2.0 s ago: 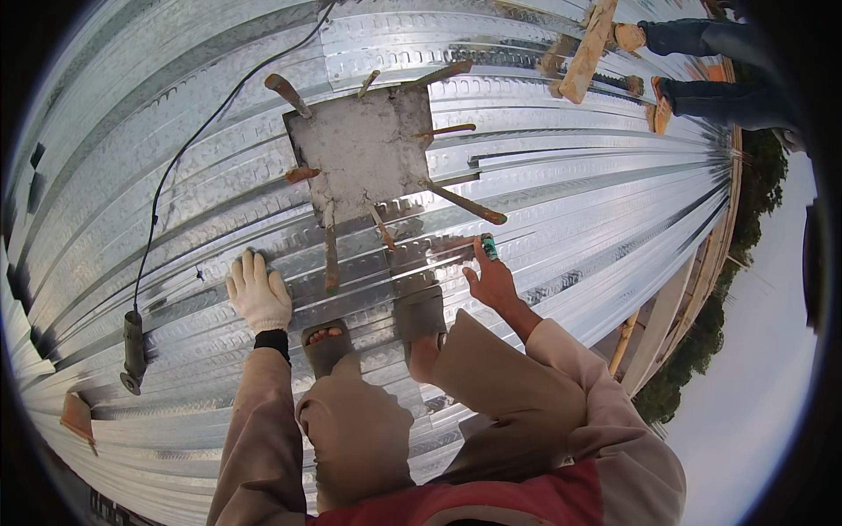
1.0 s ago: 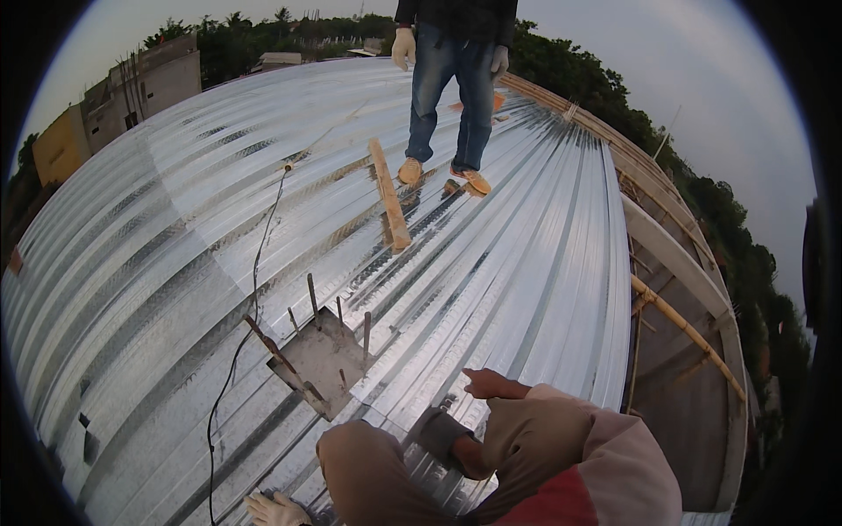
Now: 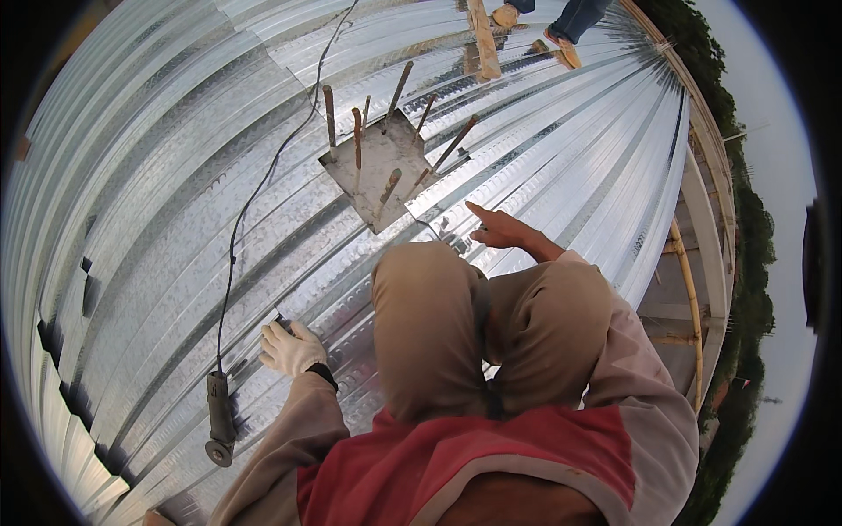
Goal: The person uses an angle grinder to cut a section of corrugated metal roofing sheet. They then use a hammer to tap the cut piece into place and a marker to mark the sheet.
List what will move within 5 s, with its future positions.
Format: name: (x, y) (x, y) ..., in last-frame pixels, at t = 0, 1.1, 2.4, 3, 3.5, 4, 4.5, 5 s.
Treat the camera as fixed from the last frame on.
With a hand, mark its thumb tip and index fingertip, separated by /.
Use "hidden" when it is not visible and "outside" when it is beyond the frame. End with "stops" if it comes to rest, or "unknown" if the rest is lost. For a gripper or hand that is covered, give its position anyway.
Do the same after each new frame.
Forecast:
left hand: (294, 324)/(271, 323) (288, 330)/(266, 328) (410, 153)/(396, 153) (407, 151)/(393, 151) (415, 154)/(410, 157) (430, 140)/(423, 159) (422, 141)/(424, 155) (424, 139)/(428, 154)
right hand: (473, 235)/(467, 199) (477, 230)/(474, 216) (468, 212)/(464, 203) (471, 213)/(467, 202) (472, 211)/(468, 200) (473, 212)/(468, 201) (471, 213)/(467, 202) (446, 218)/(446, 202)

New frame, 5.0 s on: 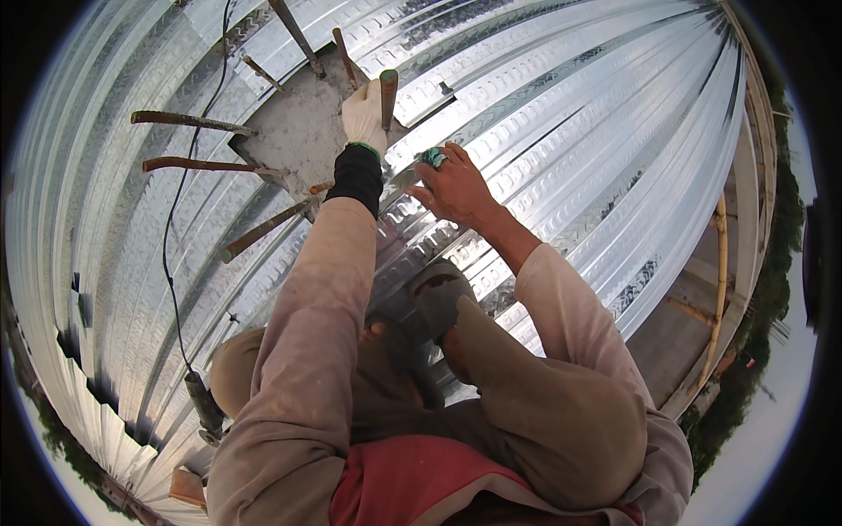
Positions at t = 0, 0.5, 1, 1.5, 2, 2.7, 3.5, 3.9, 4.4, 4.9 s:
left hand: (377, 75)/(389, 94) (373, 68)/(382, 88) (372, 76)/(379, 93) (376, 72)/(387, 96) (367, 72)/(372, 88) (372, 69)/(380, 92) (355, 96)/(360, 101) (409, 242)/(414, 246) (180, 230)/(221, 237) (130, 197)/(161, 209)
right hand: (414, 188)/(415, 163) (413, 189)/(419, 167) (414, 190)/(419, 171) (418, 187)/(419, 167) (411, 189)/(414, 168) (411, 189)/(416, 170) (413, 191)/(413, 168) (481, 286)/(480, 271) (521, 391)/(520, 395) (460, 439)/(458, 430)

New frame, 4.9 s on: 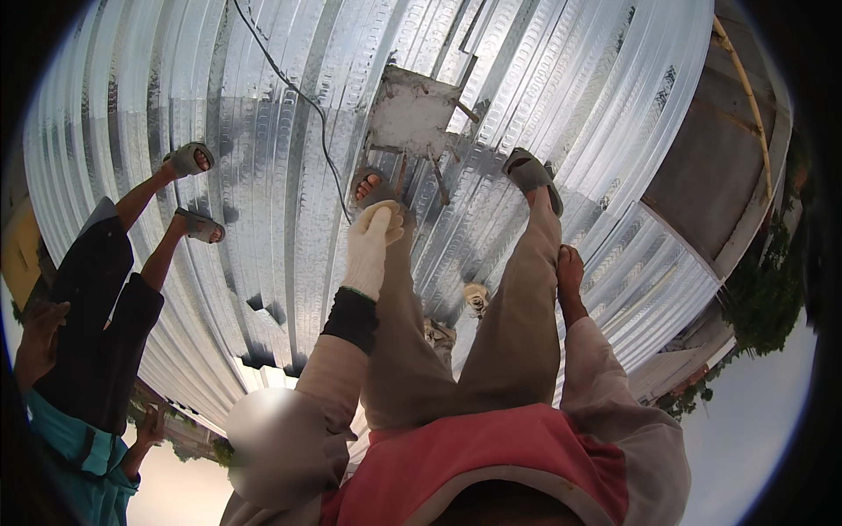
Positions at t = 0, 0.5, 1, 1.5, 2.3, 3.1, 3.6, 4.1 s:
left hand: (383, 211)/(393, 206) (365, 236)/(373, 233) (440, 261)/(436, 251) (418, 151)/(408, 131) (467, 59)/(461, 40) (407, 251)/(401, 235) (380, 242)/(375, 228) (393, 262)/(387, 253)
right hand: (559, 246)/(558, 243) (492, 282)/(492, 279) (517, 287)/(509, 286) (498, 296)/(491, 294) (503, 294)/(495, 293) (489, 311)/(481, 309) (482, 337)/(475, 332) (607, 397)/(604, 389)

